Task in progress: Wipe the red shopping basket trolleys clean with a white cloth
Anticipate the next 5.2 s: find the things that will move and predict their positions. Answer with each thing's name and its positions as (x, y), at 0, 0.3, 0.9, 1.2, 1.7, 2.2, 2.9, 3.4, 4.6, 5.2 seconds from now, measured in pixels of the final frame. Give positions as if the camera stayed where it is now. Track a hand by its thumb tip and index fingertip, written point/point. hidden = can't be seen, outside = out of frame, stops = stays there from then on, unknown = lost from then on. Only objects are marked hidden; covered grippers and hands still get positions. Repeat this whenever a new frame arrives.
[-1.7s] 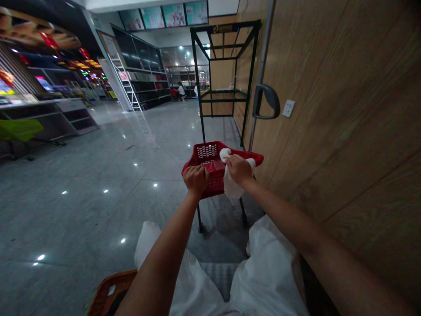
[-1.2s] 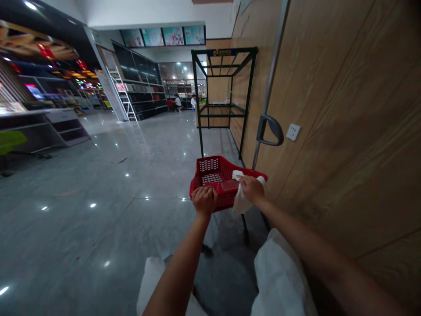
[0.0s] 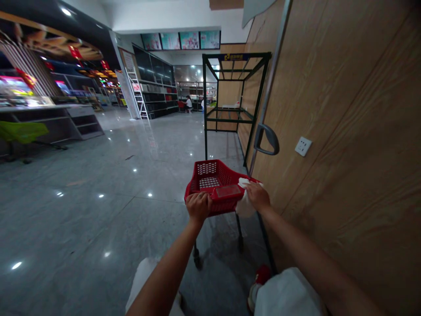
red shopping trolley: (217, 187) (218, 180) (217, 181) (221, 187) (217, 184) (219, 191) (218, 192) (215, 199) (218, 205) (219, 207)
white cloth: (246, 200) (231, 189) (231, 189) (242, 197) (228, 191) (241, 195) (251, 195) (268, 208) (256, 224) (238, 225)
left hand: (208, 196)/(210, 198) (218, 194)/(219, 194) (218, 194)/(218, 194) (216, 196)/(216, 196) (217, 198)/(215, 200) (207, 192)/(208, 193) (248, 211)/(239, 190) (227, 208)/(224, 197) (216, 217)/(215, 205) (216, 224)/(215, 210)
right hand: (246, 187)/(242, 184) (227, 191)/(223, 187) (226, 194)/(221, 189) (244, 185)/(239, 183) (223, 195)/(218, 190) (239, 187)/(234, 184) (252, 195)/(245, 195) (243, 206)/(239, 204) (250, 222)/(248, 211) (239, 217)/(236, 214)

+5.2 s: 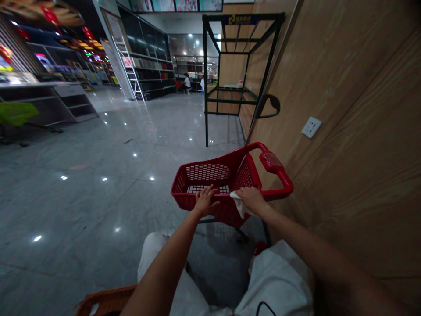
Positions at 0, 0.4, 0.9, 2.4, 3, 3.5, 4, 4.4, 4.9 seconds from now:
red shopping trolley: (221, 187) (221, 186) (224, 186) (224, 183) (226, 182) (228, 184) (231, 182) stops
white cloth: (239, 204) (241, 204) (246, 206) (242, 205) (223, 206) (239, 209) (226, 209) (224, 201) (242, 199)
left hand: (218, 202)/(217, 190) (221, 204)/(219, 190) (217, 204)/(217, 190) (217, 203)/(216, 186) (217, 202)/(218, 187) (195, 202)/(195, 201) (197, 201)/(198, 200) (208, 201)/(208, 199) (209, 201)/(210, 199)
right hand: (240, 196)/(237, 194) (241, 197)/(238, 191) (247, 196)/(245, 196) (242, 194)/(240, 194) (221, 193)/(221, 192) (241, 199)/(240, 199) (226, 198)/(224, 197) (224, 199)/(221, 196) (245, 194)/(241, 190)

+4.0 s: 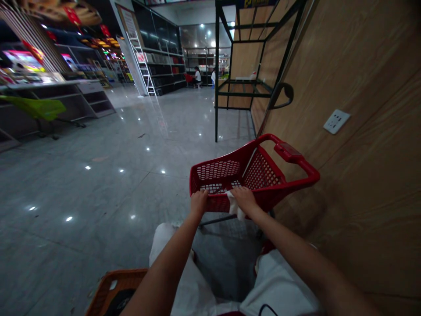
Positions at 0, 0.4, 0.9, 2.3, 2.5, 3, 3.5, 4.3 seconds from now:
red shopping trolley: (241, 178) (243, 177) (242, 176) (244, 174) (248, 172) (254, 172) stops
white cloth: (234, 205) (233, 197) (252, 197) (234, 215) (242, 214) (231, 213) (234, 213) (235, 210)
left hand: (206, 196)/(207, 195) (217, 196)/(216, 194) (217, 196)/(219, 194) (223, 215)/(222, 192) (221, 214)/(222, 188) (228, 223)/(231, 191) (231, 226)/(235, 194) (227, 220)/(231, 199)
right hand: (235, 195)/(233, 193) (233, 195)/(230, 192) (255, 191)/(251, 187) (233, 209)/(230, 207) (242, 211)/(238, 206) (236, 205)/(232, 197) (235, 205)/(236, 205) (230, 210)/(229, 196)

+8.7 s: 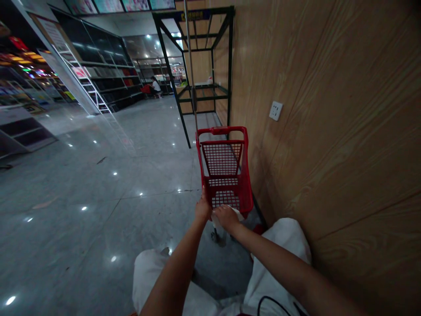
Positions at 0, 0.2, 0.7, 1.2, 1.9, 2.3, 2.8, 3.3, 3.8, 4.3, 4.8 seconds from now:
red shopping trolley: (224, 173) (224, 173) (223, 173) (220, 177) (211, 183) (207, 185) (204, 186) (199, 192) (192, 195) (194, 197) (196, 203)
white cloth: (219, 221) (216, 221) (237, 213) (242, 216) (245, 221) (235, 228) (225, 224) (229, 218) (227, 210) (209, 215) (233, 214)
left hand: (210, 201)/(202, 187) (207, 202)/(199, 187) (208, 199)/(200, 186) (220, 205)/(211, 193) (209, 201)/(209, 191) (209, 204)/(205, 200) (210, 205)/(203, 200) (203, 205)/(200, 195) (179, 205)/(173, 207) (181, 205)/(175, 206) (183, 209)/(176, 212)
right hand: (218, 213)/(216, 214) (219, 215)/(214, 213) (220, 215)/(219, 212) (237, 212)/(236, 208) (244, 211)/(239, 207) (240, 215)/(232, 217) (228, 220)/(229, 211) (232, 210)/(231, 207) (222, 205)/(221, 202) (209, 206)/(208, 203) (232, 207)/(231, 202)

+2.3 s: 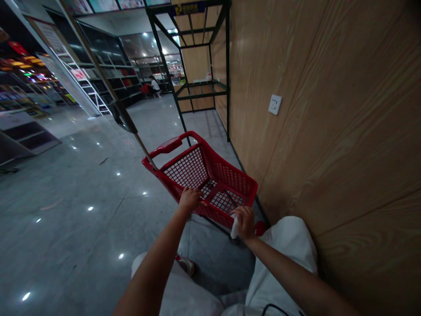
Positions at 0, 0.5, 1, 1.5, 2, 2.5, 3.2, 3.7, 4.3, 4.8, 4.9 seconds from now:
red shopping trolley: (205, 183) (202, 184) (197, 190) (190, 194) (193, 195) (195, 201) (200, 210) (202, 213) (204, 210) stops
white cloth: (235, 226) (225, 221) (229, 215) (226, 208) (209, 212) (233, 212) (232, 220) (184, 231) (251, 215) (189, 234) (188, 233)
left hand: (208, 202)/(204, 198) (209, 203)/(203, 199) (202, 204)/(199, 194) (178, 204)/(172, 206) (180, 204)/(174, 205) (181, 208)/(174, 210) (173, 223)/(171, 218) (184, 230)/(173, 219) (183, 225)/(178, 217) (175, 225)/(177, 218) (176, 225)/(177, 219)
right hand: (239, 212)/(231, 215) (228, 218)/(228, 208) (232, 207)/(231, 204) (222, 203)/(221, 199) (209, 204)/(207, 201) (231, 204)/(231, 199) (228, 211)/(228, 206) (183, 224)/(182, 216) (252, 207)/(250, 204) (187, 222)/(181, 217) (186, 222)/(180, 218)

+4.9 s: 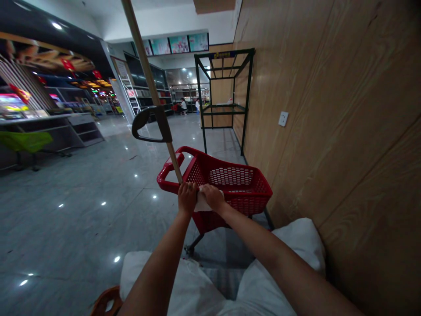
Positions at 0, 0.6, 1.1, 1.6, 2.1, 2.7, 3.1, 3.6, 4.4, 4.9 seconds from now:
white cloth: (203, 201) (232, 202) (231, 205) (230, 205) (228, 206) (205, 205) (239, 207) (219, 206) (246, 208) (221, 204)
right hand: (203, 192)/(199, 189) (229, 196)/(229, 193) (231, 196)/(230, 195) (227, 197)/(226, 195) (230, 197)/(228, 195) (201, 194)/(199, 191) (240, 200)/(241, 196) (218, 198)/(219, 194) (245, 199)/(245, 196) (223, 196)/(222, 193)

